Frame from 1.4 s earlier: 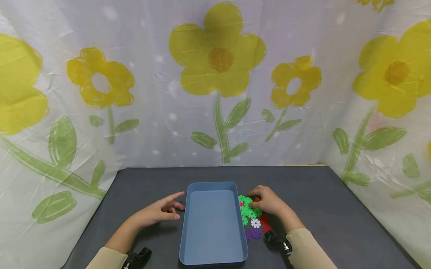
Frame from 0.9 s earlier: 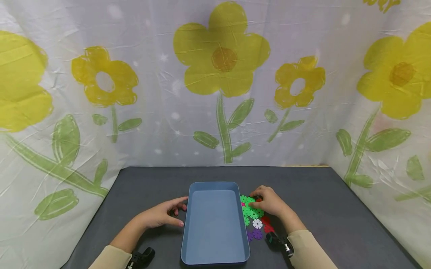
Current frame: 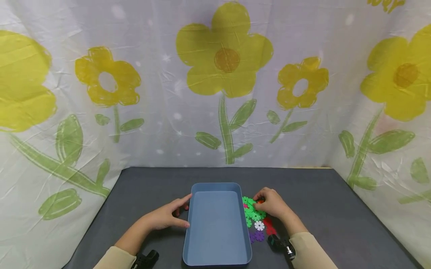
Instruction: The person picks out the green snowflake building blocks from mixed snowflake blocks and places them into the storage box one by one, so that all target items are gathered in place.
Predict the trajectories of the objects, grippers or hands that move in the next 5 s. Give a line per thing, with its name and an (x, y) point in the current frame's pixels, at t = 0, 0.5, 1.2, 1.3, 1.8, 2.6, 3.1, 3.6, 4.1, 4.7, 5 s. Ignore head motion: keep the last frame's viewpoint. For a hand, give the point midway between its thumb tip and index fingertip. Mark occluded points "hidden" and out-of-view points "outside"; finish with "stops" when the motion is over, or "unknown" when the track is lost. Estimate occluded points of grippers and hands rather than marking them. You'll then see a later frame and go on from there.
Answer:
green snowflake block: (251, 203) (252, 203) (252, 191) (250, 191) (233, 200) (203, 241) (199, 257) (193, 258) (194, 254) stops
right hand: (248, 201) (247, 202) (247, 192) (245, 191) (228, 201) (198, 240) (194, 255) (193, 254) (227, 223) (235, 216) (246, 198)

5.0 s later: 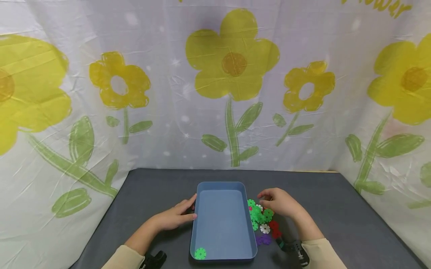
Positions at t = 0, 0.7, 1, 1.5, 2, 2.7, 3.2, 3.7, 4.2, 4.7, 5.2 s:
green snowflake block: (251, 203) (251, 203) (252, 203) (259, 199) (261, 201) (257, 181) (234, 189) (213, 213) (205, 236) (200, 242) (201, 243)
right hand: (251, 200) (249, 200) (248, 200) (254, 199) (255, 200) (251, 181) (228, 190) (207, 212) (199, 234) (197, 236) (209, 213)

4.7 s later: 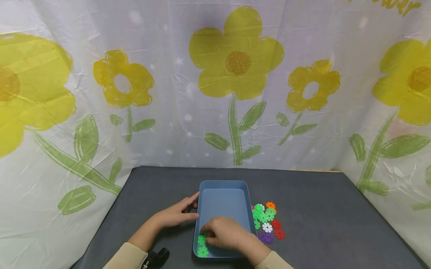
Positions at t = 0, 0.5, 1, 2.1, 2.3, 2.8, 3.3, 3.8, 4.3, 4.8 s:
green snowflake block: (271, 212) (271, 212) (271, 212) (271, 212) (271, 211) (273, 202) (263, 191) (235, 196) (219, 202) (208, 216)
right hand: (199, 234) (211, 212) (240, 190) (265, 212) (264, 211) (266, 202) (255, 191) (228, 195) (212, 203) (202, 215)

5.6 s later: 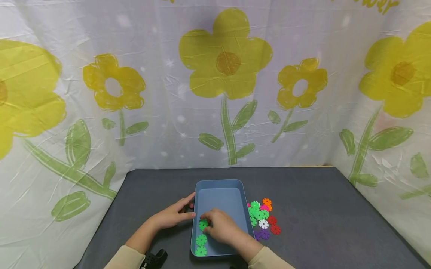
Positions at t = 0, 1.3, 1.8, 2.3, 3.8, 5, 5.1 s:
green snowflake block: (255, 205) (255, 205) (255, 205) (255, 205) (256, 189) (227, 177) (223, 179)
right hand: (197, 223) (223, 186) (246, 177) (251, 191) (251, 190) (223, 176) (219, 178)

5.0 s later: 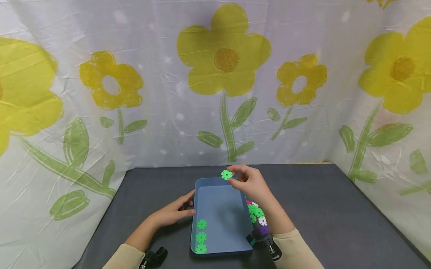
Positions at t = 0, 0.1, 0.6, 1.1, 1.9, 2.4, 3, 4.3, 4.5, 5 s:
green snowflake block: (226, 175) (222, 176) (207, 191) (203, 202) (209, 199) (204, 210) (202, 214) stops
right hand: (222, 174) (218, 176) (202, 189) (199, 200) (204, 199) (200, 208) (201, 195) (256, 209) stops

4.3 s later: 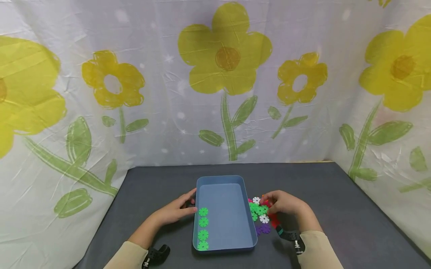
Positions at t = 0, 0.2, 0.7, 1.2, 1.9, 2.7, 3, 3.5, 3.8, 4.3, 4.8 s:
green snowflake block: (263, 210) (265, 210) (263, 209) (263, 209) (263, 204) (256, 188) (244, 182) (225, 184) (214, 186) (205, 194) (203, 203)
right hand: (257, 206) (259, 209) (258, 208) (257, 208) (258, 205) (250, 189) (239, 183) (220, 185) (209, 186) (200, 193) (199, 201)

